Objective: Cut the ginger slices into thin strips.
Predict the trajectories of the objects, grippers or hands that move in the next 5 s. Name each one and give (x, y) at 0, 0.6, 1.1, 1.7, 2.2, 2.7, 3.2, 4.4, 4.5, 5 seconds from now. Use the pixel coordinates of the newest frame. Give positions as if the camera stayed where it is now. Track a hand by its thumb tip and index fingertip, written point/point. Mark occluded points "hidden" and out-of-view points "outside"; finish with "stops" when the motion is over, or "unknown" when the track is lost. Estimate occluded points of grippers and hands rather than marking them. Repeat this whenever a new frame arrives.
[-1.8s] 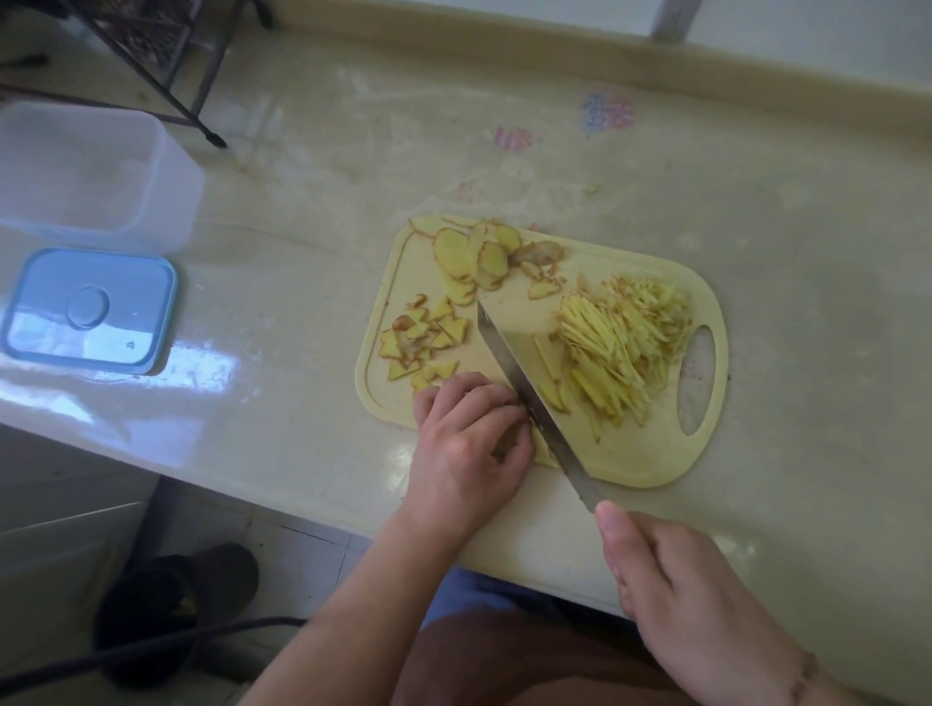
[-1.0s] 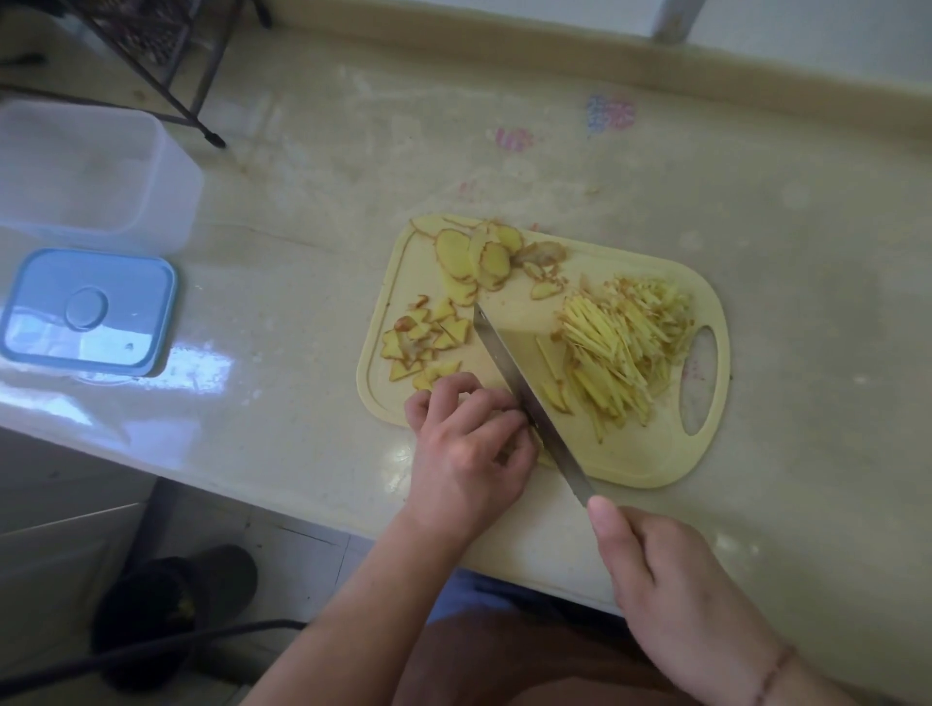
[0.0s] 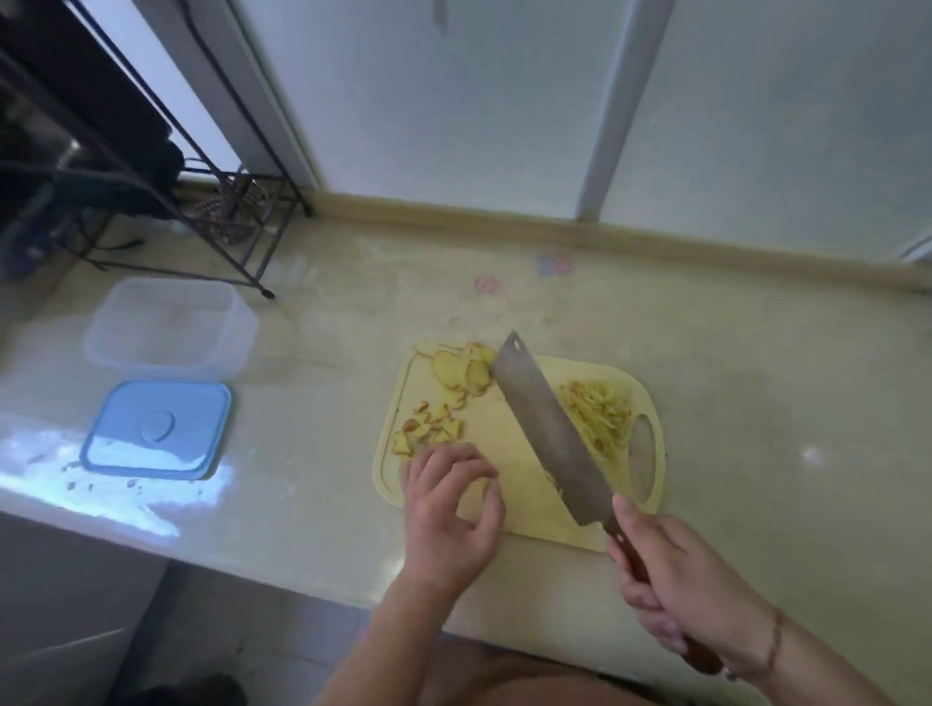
cleaver with wooden handle: (578, 475) (583, 418) (572, 499) (596, 504) (630, 488) (613, 470) (621, 468) (601, 466) stops
stack of ginger slices: (476, 374) (476, 374) (476, 374) (476, 374) (476, 374) (472, 373) (474, 390) (496, 456) (499, 459) (498, 466)
pile of thin ginger strips: (597, 415) (582, 426) stops
left hand: (496, 474)/(495, 475) (527, 425)/(527, 437) (545, 471)/(539, 462) (597, 458)/(595, 441) (436, 379)/(442, 361) (479, 368)/(457, 350) (478, 398)/(488, 386) (489, 491)/(503, 471) (494, 480)/(503, 457) (474, 463)/(486, 444)
right hand: (608, 496)/(622, 562) (590, 466)/(596, 541) (557, 539)/(602, 551) (641, 590)/(624, 511) (677, 572)/(675, 545) (643, 546)/(670, 557) (630, 509)/(667, 552) (616, 519)/(647, 555) (613, 520)/(646, 556) (628, 528)/(647, 558)

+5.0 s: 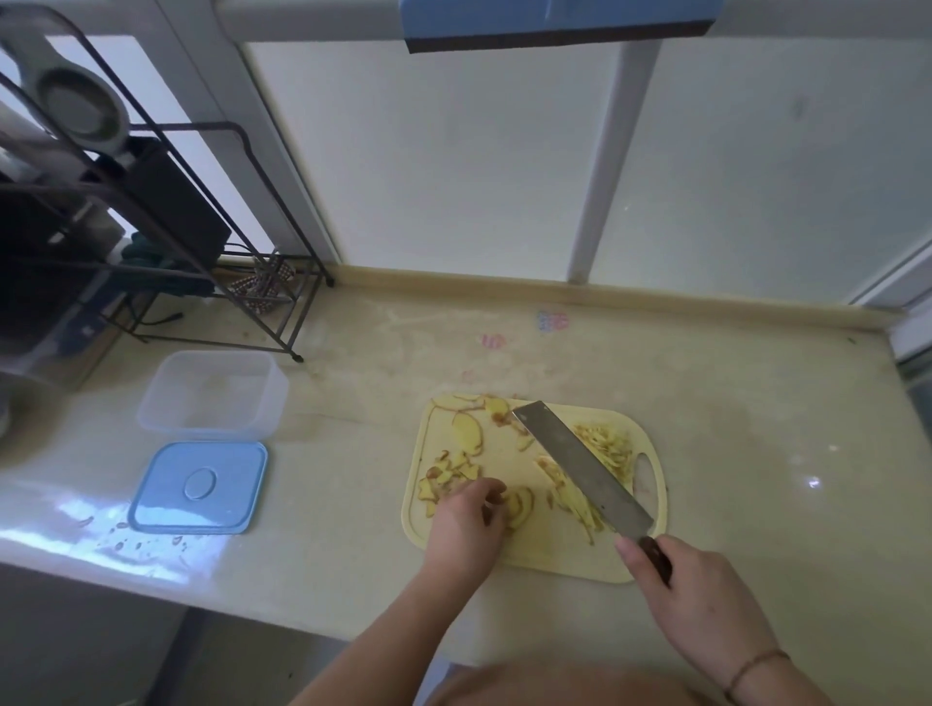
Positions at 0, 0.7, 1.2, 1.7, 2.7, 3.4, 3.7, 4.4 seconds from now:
stack of ginger slices: (517, 507) (516, 507) (516, 507) (525, 501) (497, 466) (497, 464) (498, 464) (529, 513)
large oval ginger slice: (466, 432) (468, 428) (497, 457) (495, 458) stops
left hand: (494, 505)/(504, 487) (474, 434)/(453, 400) (500, 473)/(494, 479) (506, 502)/(504, 488) (485, 464)/(481, 465) (498, 470)/(486, 462) (498, 476)/(489, 474) (471, 428)/(467, 415)
right hand: (638, 554)/(658, 584) (629, 548)/(657, 586) (629, 537)/(669, 593) (639, 556)/(663, 593) (650, 552)/(670, 592) (644, 553)/(668, 593) (637, 544)/(668, 594) (625, 541)/(634, 607)

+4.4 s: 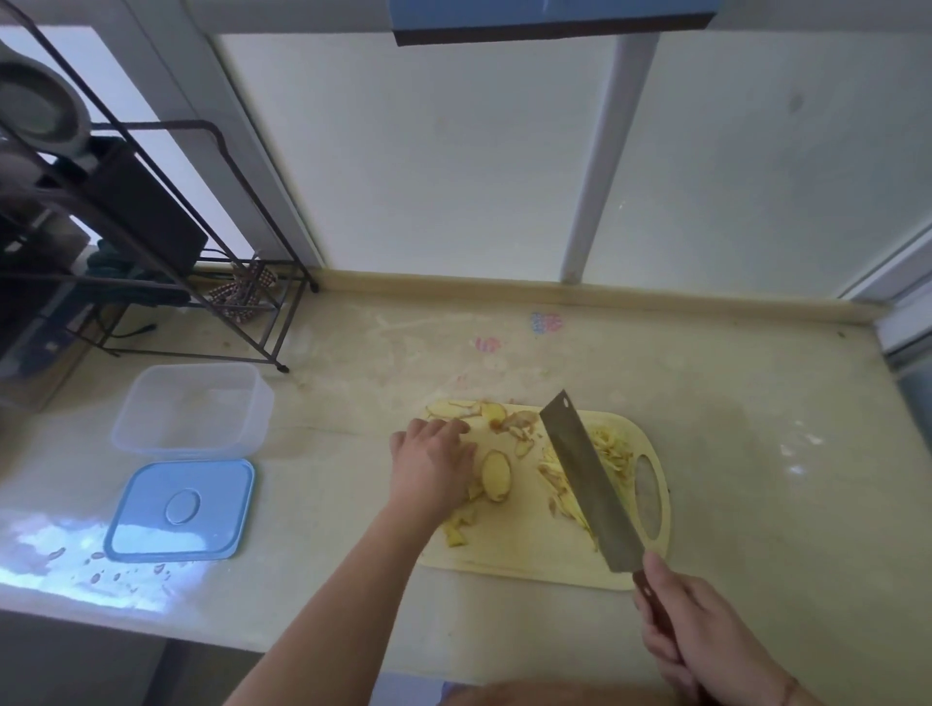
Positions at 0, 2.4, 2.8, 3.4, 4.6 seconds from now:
cleaver with wooden handle: (612, 521) (581, 548) (566, 534) (567, 532) (568, 552)
left hand: (469, 437)/(464, 423) (529, 524)/(526, 513) (533, 525)/(524, 506) (521, 517)/(523, 509) (520, 514)/(517, 505)
right hand: (637, 552)/(648, 620) (594, 557)/(611, 617) (599, 551)/(611, 616) (605, 554)/(606, 611) (602, 575)/(634, 657)

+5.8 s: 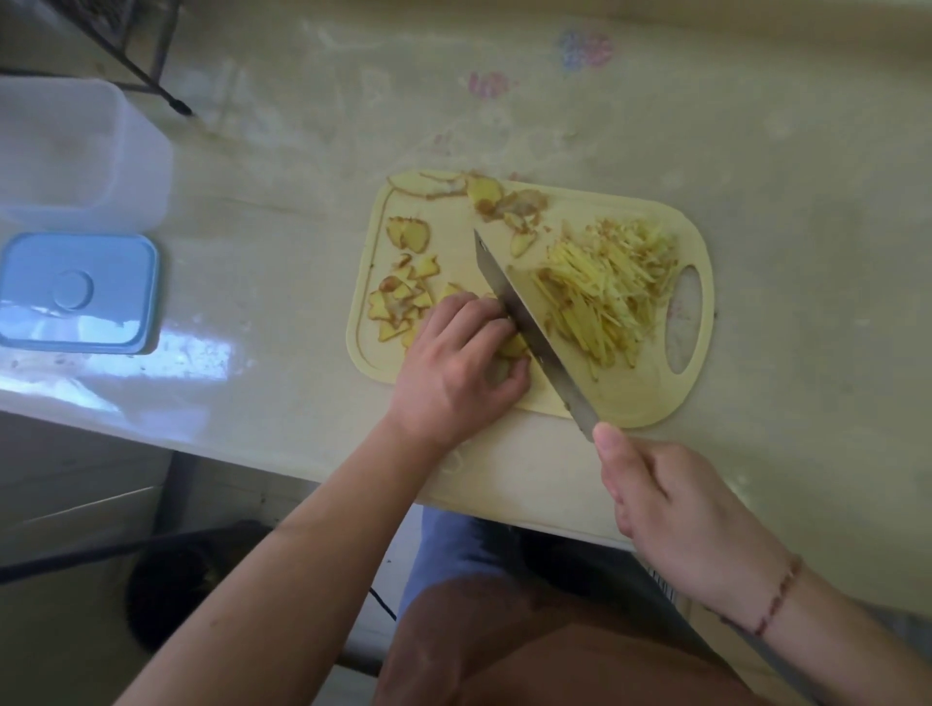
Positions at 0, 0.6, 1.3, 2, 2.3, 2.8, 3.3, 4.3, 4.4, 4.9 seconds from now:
cleaver with wooden handle: (562, 381) (575, 370) (571, 364) (568, 366) (574, 365) (573, 370) (555, 337) (564, 369) stops
left hand: (516, 344)/(501, 325) (468, 328)/(478, 323) (470, 328)/(482, 335) (465, 327)/(490, 313) (455, 300)/(463, 289) (506, 342)/(506, 331) (506, 338)/(506, 330) (503, 336)/(501, 334) stops
right hand: (601, 421)/(638, 507) (617, 399)/(658, 480) (617, 406)/(648, 475) (617, 408)/(648, 477) (618, 407)/(652, 481) (621, 410)/(655, 474) (608, 372)/(640, 449) (612, 415)/(651, 487) (618, 423)/(643, 490) (609, 412)/(644, 485)

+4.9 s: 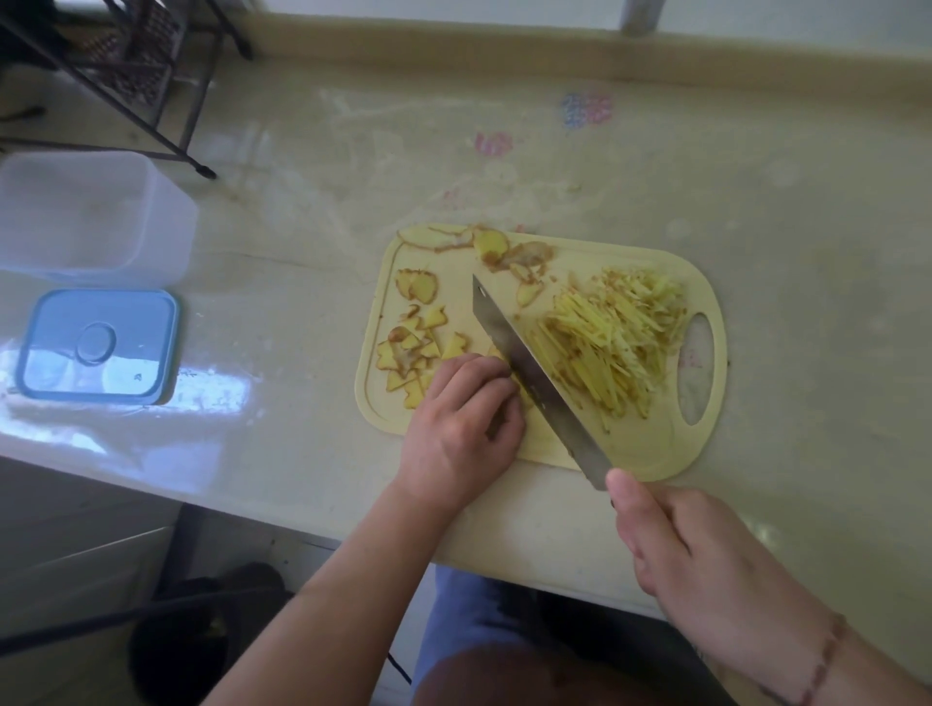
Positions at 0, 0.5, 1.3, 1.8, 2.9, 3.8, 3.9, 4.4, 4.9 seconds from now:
cleaver with wooden handle: (569, 428) (549, 414) (556, 413) (539, 406) (541, 419) (553, 440) (559, 446) (548, 414) (548, 447)
right hand: (618, 475)/(660, 549) (597, 449)/(634, 539) (602, 466)/(647, 540) (586, 453)/(625, 535) (586, 465)/(622, 547) (608, 481)/(651, 576) (613, 499)/(652, 584) (590, 451)/(636, 540) (601, 490)/(644, 584)

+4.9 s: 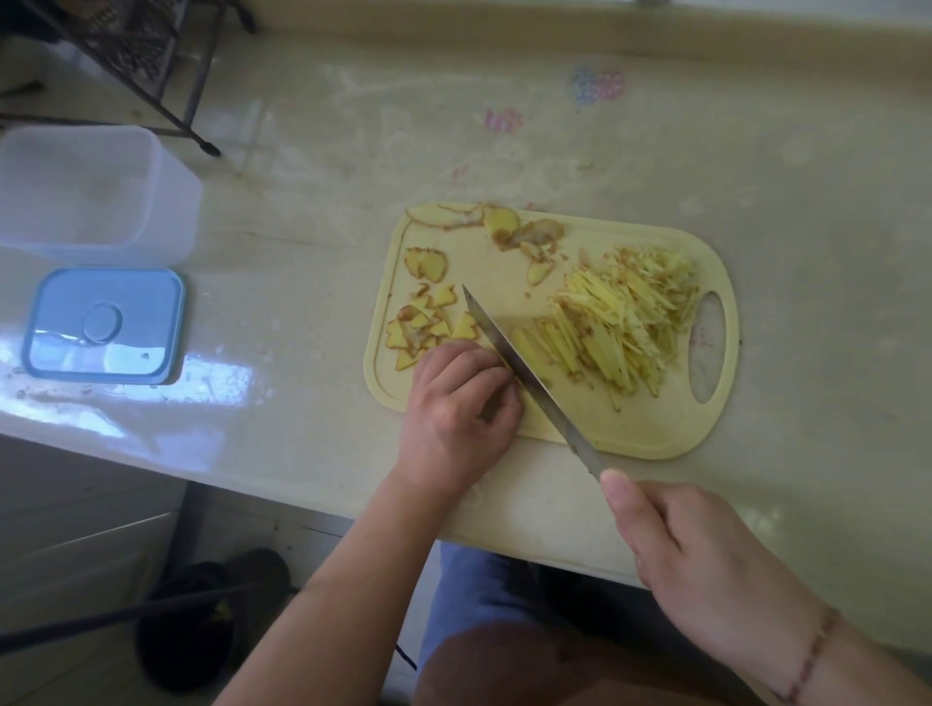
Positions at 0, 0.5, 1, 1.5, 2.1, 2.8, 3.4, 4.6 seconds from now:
cleaver with wooden handle: (562, 422) (553, 419) (579, 424) (636, 396) (607, 377) (610, 356) (599, 359) (568, 376)
small round ginger slice: (501, 220) (501, 220) (501, 220) (501, 220) (501, 220) (503, 231) (508, 357) (521, 372)
pile of thin ginger strips: (620, 316) (620, 316) (623, 318) (651, 296) (634, 294) stops
left hand: (501, 372)/(503, 377) (502, 373)/(505, 377) (497, 354)/(500, 344) (473, 338)/(480, 337) (468, 307)/(474, 305) (489, 216)/(502, 214) (486, 352)/(492, 341) (415, 260)/(445, 245)
right hand: (617, 463)/(657, 557) (602, 477)/(638, 552) (621, 468)/(645, 546) (671, 428)/(685, 516) (638, 403)/(627, 509) (637, 411)/(624, 500) (624, 419)/(616, 496) (591, 436)/(587, 511)

